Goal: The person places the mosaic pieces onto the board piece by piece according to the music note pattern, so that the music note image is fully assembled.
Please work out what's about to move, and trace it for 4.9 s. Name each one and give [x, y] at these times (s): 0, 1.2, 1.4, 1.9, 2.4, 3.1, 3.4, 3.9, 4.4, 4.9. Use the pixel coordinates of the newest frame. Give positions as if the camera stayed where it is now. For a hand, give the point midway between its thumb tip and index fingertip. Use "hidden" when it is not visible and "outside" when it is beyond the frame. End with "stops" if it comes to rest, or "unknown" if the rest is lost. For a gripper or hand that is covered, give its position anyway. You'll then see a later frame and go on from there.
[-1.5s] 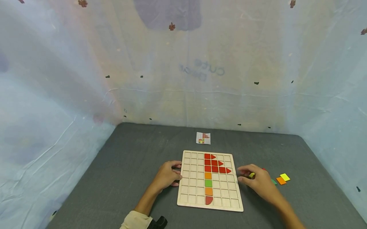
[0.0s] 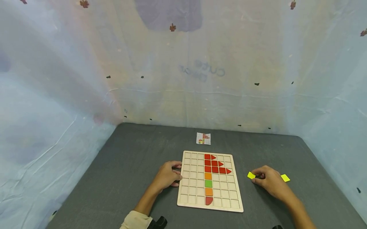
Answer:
yellow square tile: [251, 176] [226, 181] [218, 186] [209, 192] [201, 197] [200, 199] stops
right hand: [250, 179] [224, 185] [217, 189] [208, 195] [200, 200] [198, 200] [198, 201] [207, 192] [222, 181] [242, 169]

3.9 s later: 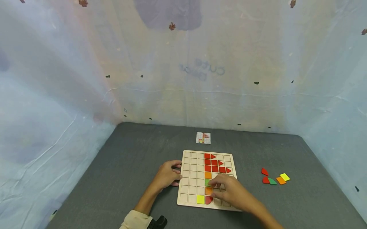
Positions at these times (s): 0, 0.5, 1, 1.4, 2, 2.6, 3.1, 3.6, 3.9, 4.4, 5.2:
yellow square tile: [285, 177] [285, 177] [285, 177] [285, 177] [285, 177] [285, 177] [287, 177] [287, 176] [285, 174] [269, 170] [237, 174]
right hand: [207, 192] [222, 180] [242, 169] [257, 165] [278, 170] [281, 175] [285, 178] [285, 178] [284, 175] [266, 173] [235, 175]

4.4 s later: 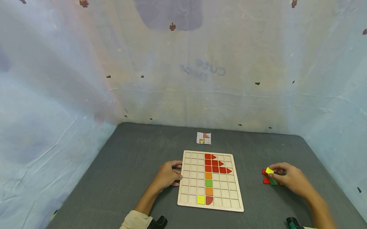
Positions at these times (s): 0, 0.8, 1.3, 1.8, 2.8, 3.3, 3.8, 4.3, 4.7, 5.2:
yellow square tile: [270, 170] [237, 174] [223, 179] [212, 183] [202, 190] stops
right hand: [267, 173] [235, 176] [220, 180] [209, 186] [199, 192] [199, 191] [208, 187] [227, 175] [246, 166] [262, 166]

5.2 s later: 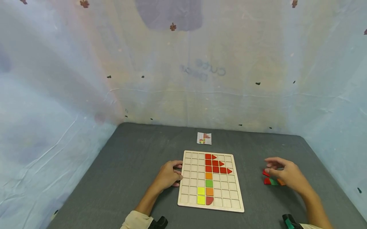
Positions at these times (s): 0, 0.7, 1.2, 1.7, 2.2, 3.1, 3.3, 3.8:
orange square tile: [281, 183] [281, 183] [282, 182] [281, 180] [279, 176] [254, 171] [246, 172] [230, 176]
right hand: [263, 166] [278, 175] [282, 181] [281, 181] [278, 177] [251, 173] [244, 174] [228, 179]

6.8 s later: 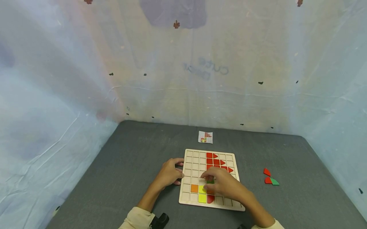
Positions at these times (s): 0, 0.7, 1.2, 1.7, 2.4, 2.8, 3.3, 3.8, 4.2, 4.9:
right hand: [200, 184] [223, 173] [246, 163] [260, 168] [272, 179] [274, 181] [268, 183] [271, 185] [275, 187] [271, 185]

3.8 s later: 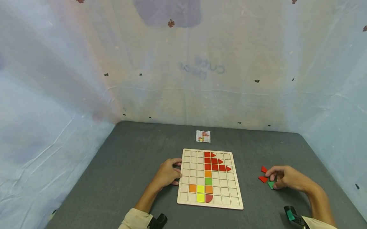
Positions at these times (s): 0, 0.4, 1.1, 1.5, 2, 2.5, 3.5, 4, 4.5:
green quarter-circle tile: [271, 184] [273, 185] [268, 180] [262, 173] [250, 171] [236, 174] [213, 182] [204, 188] [196, 192]
right hand: [269, 183] [273, 185] [269, 183] [263, 177] [250, 174] [235, 177] [212, 187] [202, 192] [194, 195]

